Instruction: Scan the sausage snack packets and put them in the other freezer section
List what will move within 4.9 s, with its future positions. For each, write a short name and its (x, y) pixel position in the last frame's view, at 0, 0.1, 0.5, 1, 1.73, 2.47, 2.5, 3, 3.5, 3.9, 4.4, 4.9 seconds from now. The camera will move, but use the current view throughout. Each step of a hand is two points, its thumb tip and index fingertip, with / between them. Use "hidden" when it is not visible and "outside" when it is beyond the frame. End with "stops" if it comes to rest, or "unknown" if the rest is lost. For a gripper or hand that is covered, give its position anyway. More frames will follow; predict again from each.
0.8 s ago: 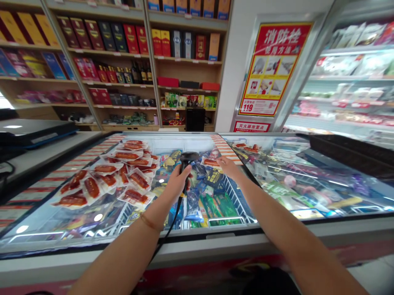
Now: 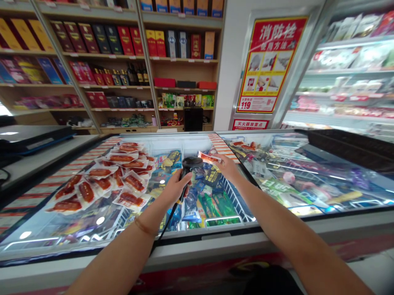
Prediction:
black handheld barcode scanner: (189, 168) (189, 168) (182, 167) (68, 165) (114, 168) (188, 163) (189, 163) (188, 164) (183, 164) (185, 165) (191, 167) (192, 168)
red sausage snack packet: (208, 157) (209, 157) (212, 156) (150, 149) hidden hidden hidden hidden hidden hidden hidden hidden
red sausage snack packet: hidden hidden hidden hidden hidden (247, 148) (247, 148) (244, 153) (244, 157) (223, 153) (216, 153) (215, 152)
left hand: (194, 172)/(188, 177) (194, 172)/(188, 177) (189, 168)/(183, 173) (83, 163)/(83, 172) (119, 163)/(122, 172) (193, 165)/(188, 171) (193, 166)/(188, 172) (192, 167)/(188, 172) (189, 166)/(184, 170) (191, 168)/(186, 172) (197, 173)/(191, 177) (196, 173)/(190, 178)
right hand: (214, 162)/(212, 155) (214, 161)/(212, 155) (216, 160)/(215, 154) (156, 150)/(156, 146) (174, 151)/(173, 148) (246, 151)/(251, 146) (246, 151)/(250, 147) (246, 155)/(246, 153) (247, 161)/(250, 158) (224, 156)/(228, 151) (217, 157)/(218, 150) (218, 157)/(218, 150)

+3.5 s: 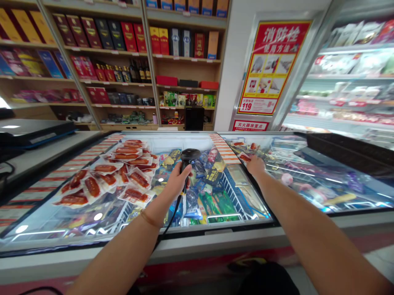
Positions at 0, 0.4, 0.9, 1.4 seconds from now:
black handheld barcode scanner: (188, 162) (190, 164) (196, 166) (197, 166)
red sausage snack packet: (245, 157) (225, 154) (219, 153) (218, 152)
left hand: (195, 164)/(189, 168) (197, 166)/(190, 170) (202, 171)/(195, 176) (201, 172)/(194, 176)
right hand: (248, 161)/(251, 159) (227, 156)/(230, 152) (220, 157)/(221, 150) (221, 157)/(221, 150)

